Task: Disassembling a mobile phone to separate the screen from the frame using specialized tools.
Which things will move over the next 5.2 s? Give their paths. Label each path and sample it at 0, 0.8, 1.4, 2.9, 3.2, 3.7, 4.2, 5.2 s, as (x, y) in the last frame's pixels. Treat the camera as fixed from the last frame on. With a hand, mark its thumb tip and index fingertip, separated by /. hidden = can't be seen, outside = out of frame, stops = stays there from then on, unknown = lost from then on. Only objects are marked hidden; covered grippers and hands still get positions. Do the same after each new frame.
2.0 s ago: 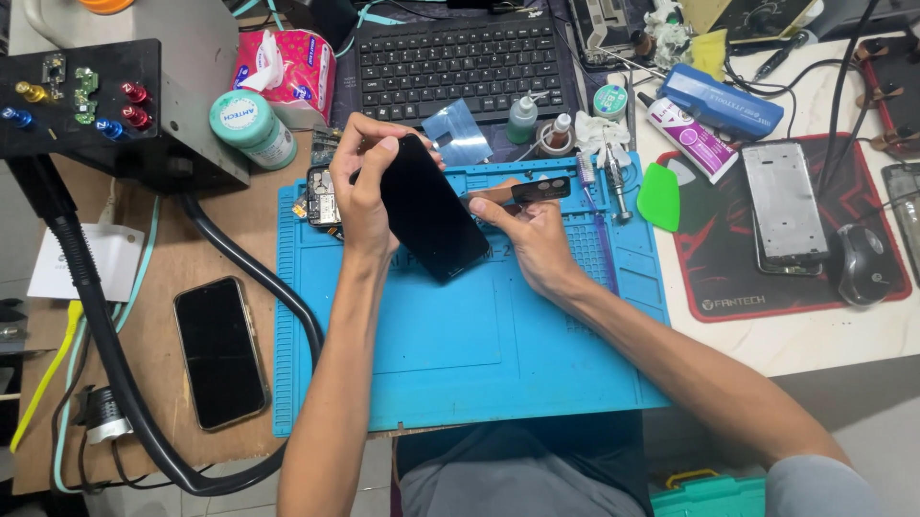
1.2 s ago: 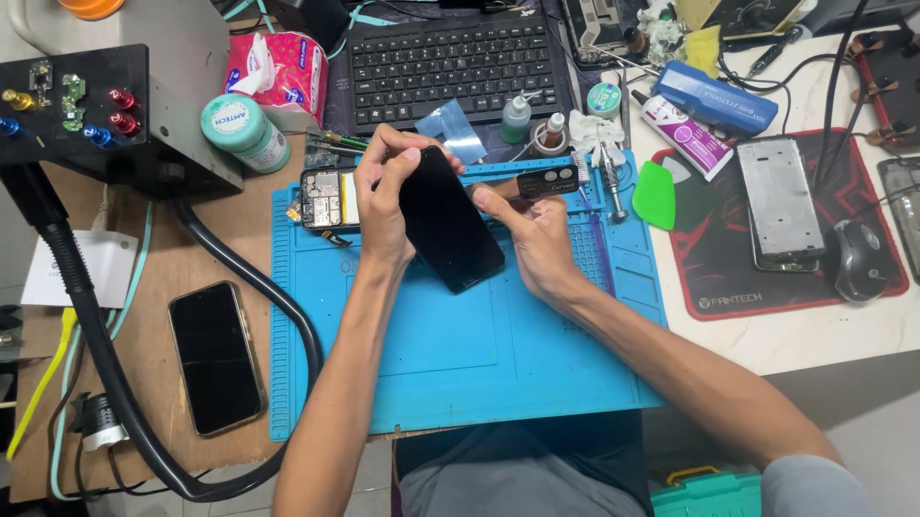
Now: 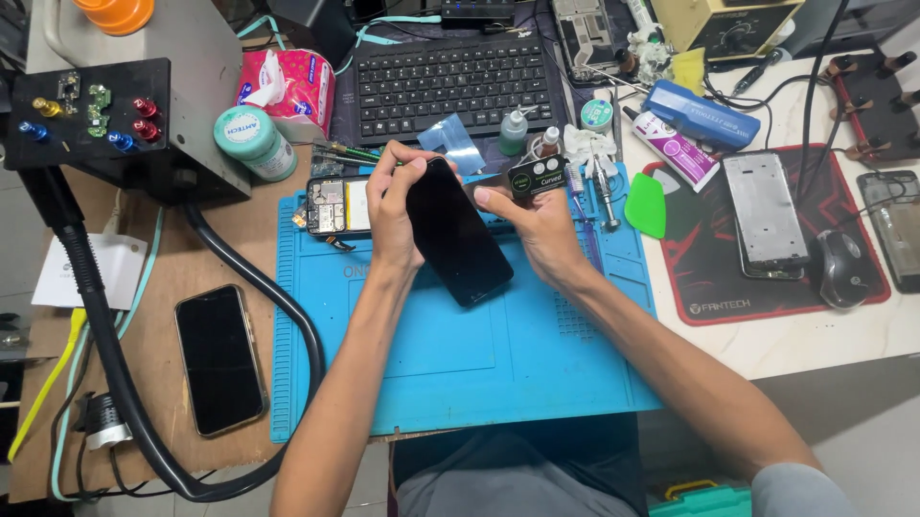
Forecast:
black phone screen with frame: (457, 233) (444, 225) (476, 245) (487, 250) (480, 251) stops
thin metal pry tool with black label: (523, 180) (521, 185) (538, 177) (548, 176) (544, 174) (539, 167) (544, 171) (544, 182)
left hand: (423, 156)/(432, 161) (407, 155)/(414, 156) (451, 174)/(455, 179) (458, 178)/(462, 185) (457, 180)/(459, 188) (451, 175)/(455, 182) stops
right hand: (477, 196)/(480, 180) (475, 205)/(478, 203) (487, 189)/(489, 186) (504, 179)/(502, 182) (498, 182)/(499, 182) (494, 190)/(495, 185) (488, 187)/(487, 181) (483, 185)/(484, 173)

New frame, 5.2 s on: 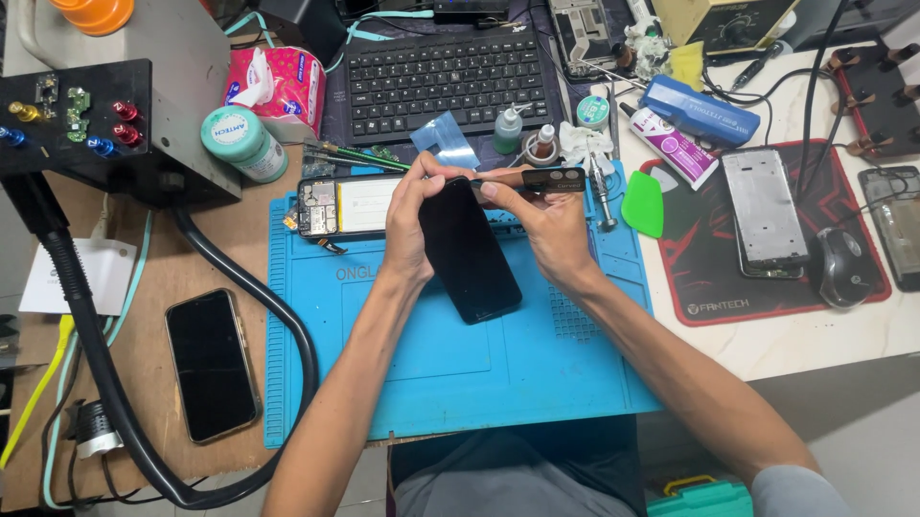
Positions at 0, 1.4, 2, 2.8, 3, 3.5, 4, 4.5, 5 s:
thin metal pry tool with black label: (538, 181) (570, 144) (561, 149) (548, 152) (551, 147) (559, 158) (554, 148) (551, 153) (545, 161)
left hand: (441, 173)/(450, 179) (446, 169)/(500, 172) (438, 168)/(497, 181) (456, 179)/(511, 205) (456, 177)/(512, 202) (446, 175)/(508, 199) (457, 177)/(512, 205) (468, 177)/(513, 214) (472, 181)/(515, 226)
right hand: (476, 185)/(476, 173) (517, 156)/(512, 149) (512, 172)/(510, 159) (495, 190)/(496, 184) (499, 183)/(500, 178) (501, 185)/(504, 181) (502, 186)/(504, 181) (500, 202)/(500, 195) (503, 206)/(503, 200)

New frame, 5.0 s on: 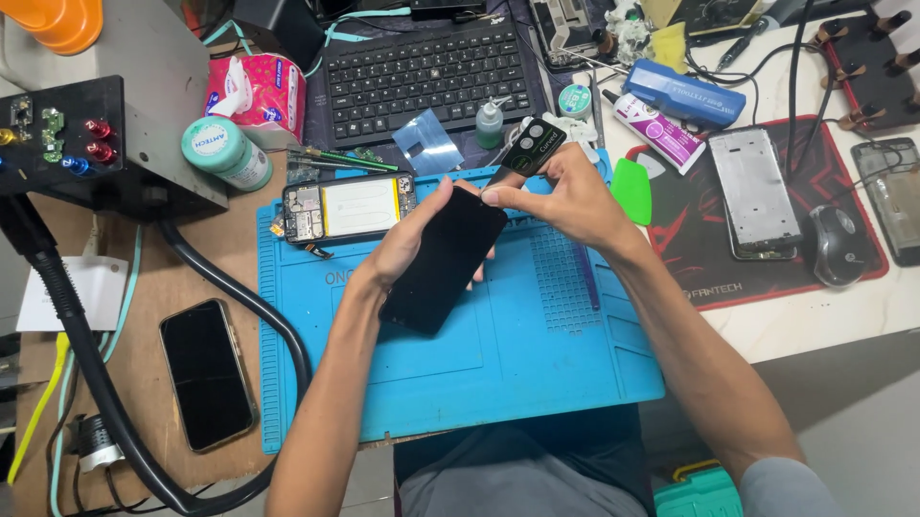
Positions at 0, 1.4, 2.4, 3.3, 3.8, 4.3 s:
black phone screen with frame: (444, 261) (455, 258) (462, 249) (439, 253) (440, 256) (449, 255)
thin metal pry tool with black label: (525, 154) (534, 147) (547, 145) (555, 205) (556, 205) (543, 190)
left hand: (448, 178)/(495, 221) (444, 181)/(496, 210) (439, 174)/(501, 197) (432, 250)/(482, 221) (437, 235)/(487, 225) (452, 228)/(492, 233)
right hand: (485, 201)/(484, 195) (477, 180)/(481, 177) (488, 170)/(485, 163) (489, 233)/(492, 225) (490, 229)/(491, 224) (481, 222)/(486, 213)

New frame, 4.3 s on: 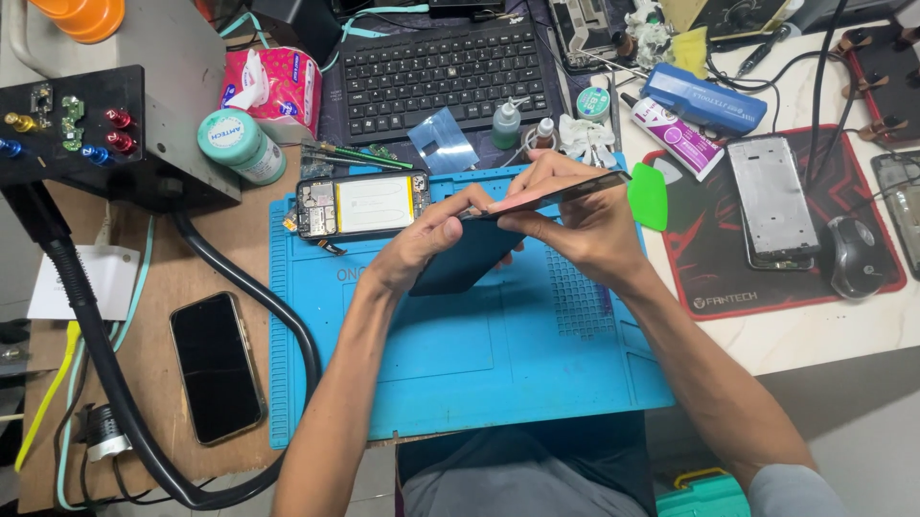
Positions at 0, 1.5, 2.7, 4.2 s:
thin metal pry tool with black label: (563, 194) (562, 137) (565, 150) (557, 148)
left hand: (472, 230)/(511, 236) (469, 192)/(525, 220) (467, 199)/(521, 232) (488, 206)/(527, 220)
right hand: (499, 225)/(505, 216) (504, 176)/(503, 167) (503, 182)/(506, 178) (503, 193)/(502, 188)

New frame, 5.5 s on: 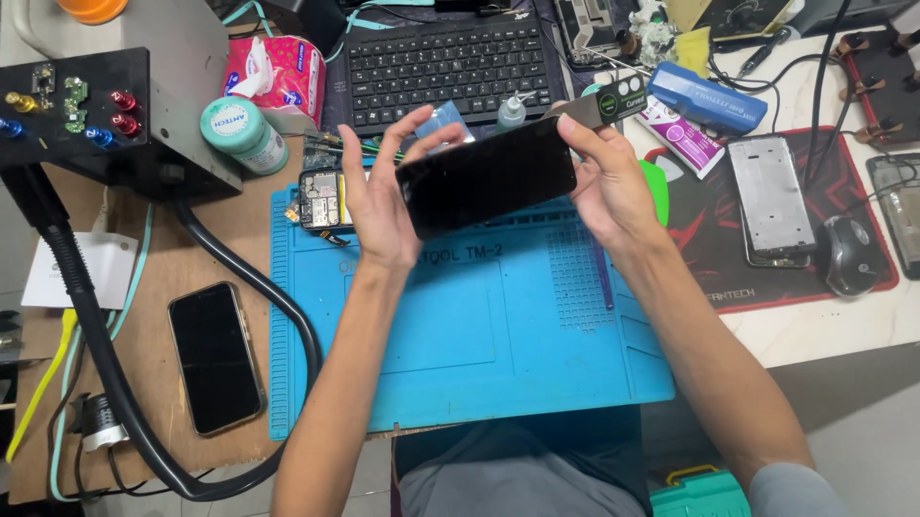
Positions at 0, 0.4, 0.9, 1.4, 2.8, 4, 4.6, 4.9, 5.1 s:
black phone screen with frame: (487, 177) (464, 154) (388, 183) (410, 195) (437, 208) (452, 219) (457, 223) (446, 220) (449, 220)
thin metal pry tool with black label: (604, 105) (589, 131) (538, 183) (534, 188) (527, 192) (533, 186) (527, 189) (520, 167) (515, 175)
left hand: (337, 136)/(431, 109) (381, 155)/(381, 90) (287, 137)/(330, 104) (327, 138)/(367, 111) (379, 148)/(420, 130) (404, 153)/(447, 141) (412, 157)/(458, 145) (397, 150)/(443, 136) (397, 151)/(438, 137)
right hand: (561, 124)/(568, 127) (549, 132)/(540, 135) (486, 191)/(493, 193) (481, 202)/(481, 202) (478, 202)/(479, 201) (485, 196)/(485, 193) (480, 197)/(480, 191) (475, 198)/(475, 176) (481, 194)/(483, 187)

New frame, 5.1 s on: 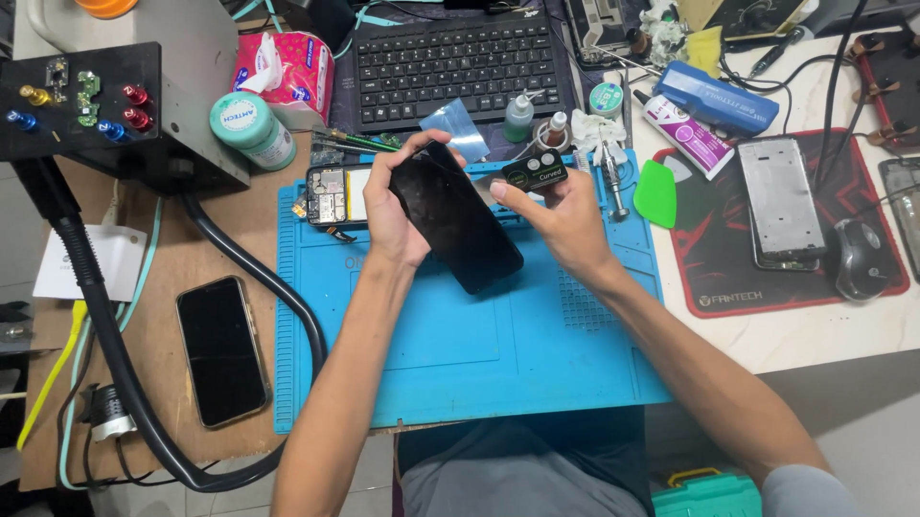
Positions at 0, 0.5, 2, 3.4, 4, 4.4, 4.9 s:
black phone screen with frame: (456, 218) (477, 226) (458, 160) (455, 154) stops
left hand: (405, 148)/(447, 134) (432, 156)/(474, 142) (464, 169)/(424, 87) (450, 172)/(417, 97) (456, 177)/(419, 86) (452, 179)/(421, 89) (458, 176)/(420, 78)
right hand: (489, 193)/(491, 186) (496, 182)/(496, 175) (480, 239)/(474, 186) (468, 239)/(481, 165) (467, 248)/(485, 167) (468, 251)/(486, 169) (472, 236)/(480, 169)

